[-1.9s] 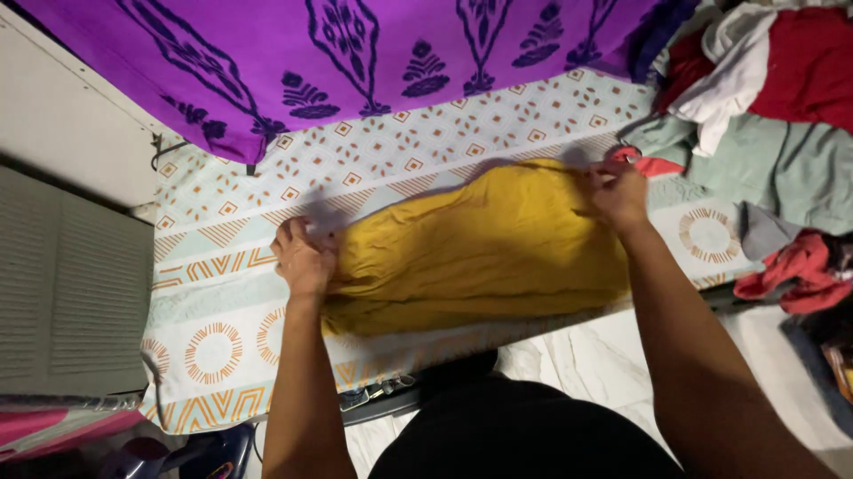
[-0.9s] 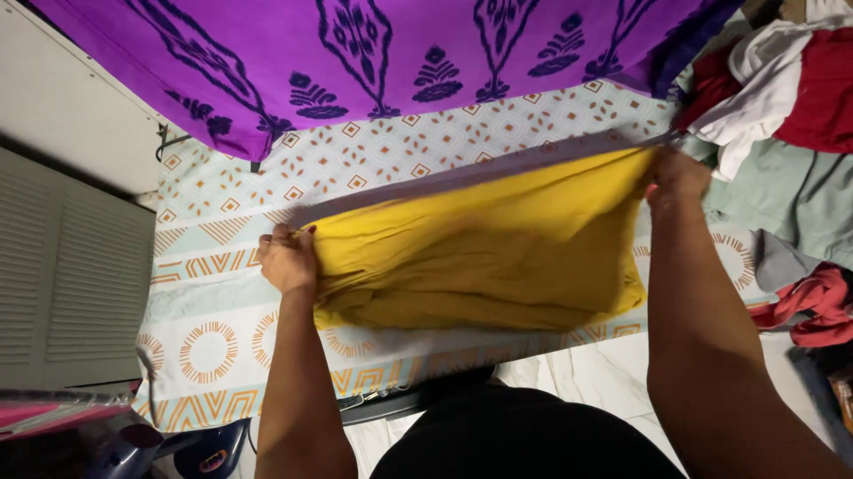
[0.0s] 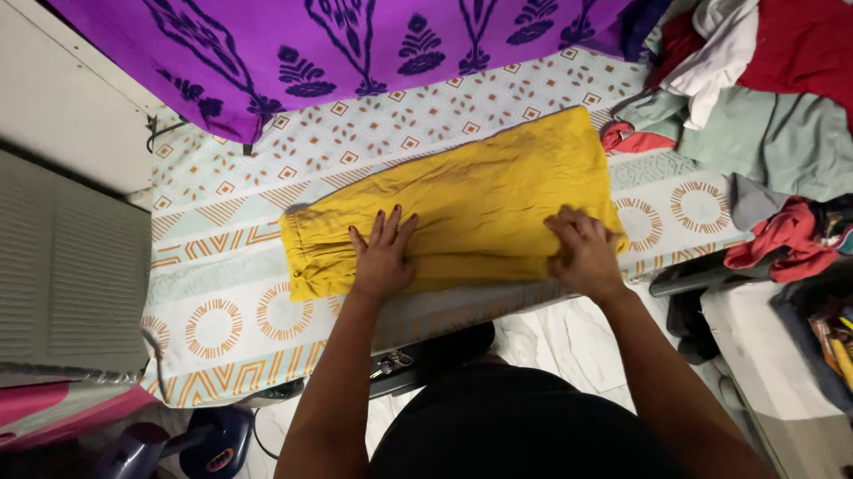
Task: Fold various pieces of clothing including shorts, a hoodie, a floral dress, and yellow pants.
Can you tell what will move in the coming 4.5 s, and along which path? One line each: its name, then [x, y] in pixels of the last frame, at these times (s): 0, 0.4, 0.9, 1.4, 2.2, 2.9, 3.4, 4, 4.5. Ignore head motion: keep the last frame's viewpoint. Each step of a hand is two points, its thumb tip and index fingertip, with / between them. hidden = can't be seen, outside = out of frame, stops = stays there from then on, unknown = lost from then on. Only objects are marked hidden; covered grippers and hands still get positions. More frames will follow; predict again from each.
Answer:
yellow pants: [460, 213] [452, 216] [451, 220] [446, 220] [421, 224] [418, 218] [407, 225] [417, 224] [414, 231]
left hand: [409, 260]/[413, 217] [411, 245]/[417, 222] [424, 263]/[422, 232] [341, 245]/[311, 222] [276, 253]/[240, 246] [477, 272]/[465, 226] [519, 253]/[515, 214] [513, 254]/[516, 220] [536, 280]/[542, 240]
right hand: [551, 257]/[551, 219] [605, 227]/[597, 208] [539, 221]/[538, 197] [469, 232]/[477, 196] [542, 217]/[553, 203] [558, 190]/[545, 191] [537, 205]/[531, 198] [587, 209]/[590, 202] [562, 264]/[566, 257]

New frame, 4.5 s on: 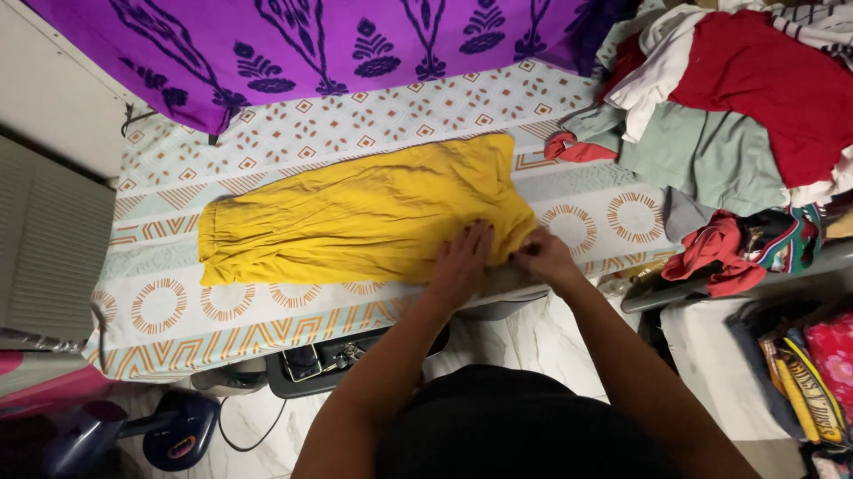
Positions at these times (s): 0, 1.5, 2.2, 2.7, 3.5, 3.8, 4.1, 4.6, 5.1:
yellow pants: [373, 217] [367, 226] [372, 223] [385, 233] [376, 226] [381, 227] [396, 218] [423, 215] [422, 219]
left hand: [486, 270]/[493, 231] [280, 253]/[270, 228] [268, 239]/[249, 232] [290, 234]/[265, 210] [273, 233]/[241, 211] [245, 241]/[190, 244] [249, 205]/[239, 201] [404, 225]/[388, 190] [344, 225]/[339, 215]
right hand: [516, 257]/[521, 251] [439, 264]/[426, 243] [500, 192]/[497, 189] [523, 177]/[537, 182] [373, 226]/[382, 192] [335, 254]/[337, 219] [338, 252]/[338, 218] [409, 196]/[405, 198] [401, 211]/[403, 180]

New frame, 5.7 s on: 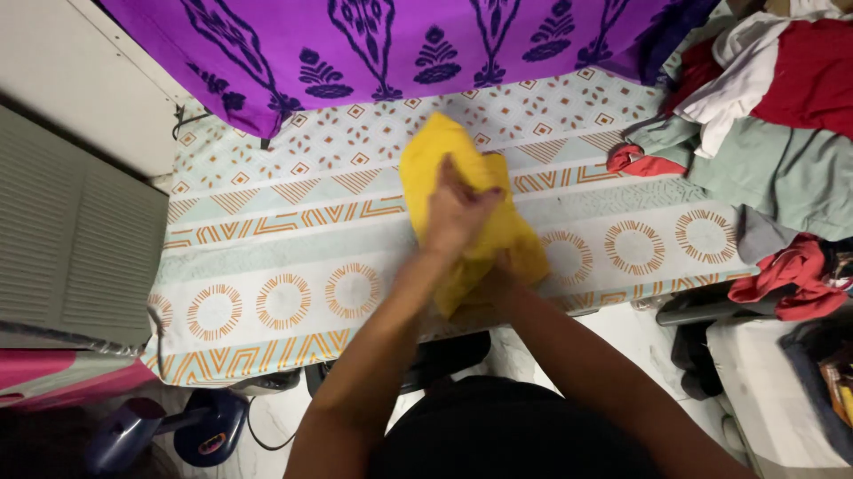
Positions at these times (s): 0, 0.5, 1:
left hand: [494, 196]/[457, 163] [501, 287]/[496, 224] [485, 293]/[504, 244]
right hand: [472, 235]/[452, 221] [493, 267]/[491, 226] [556, 222]/[541, 226]

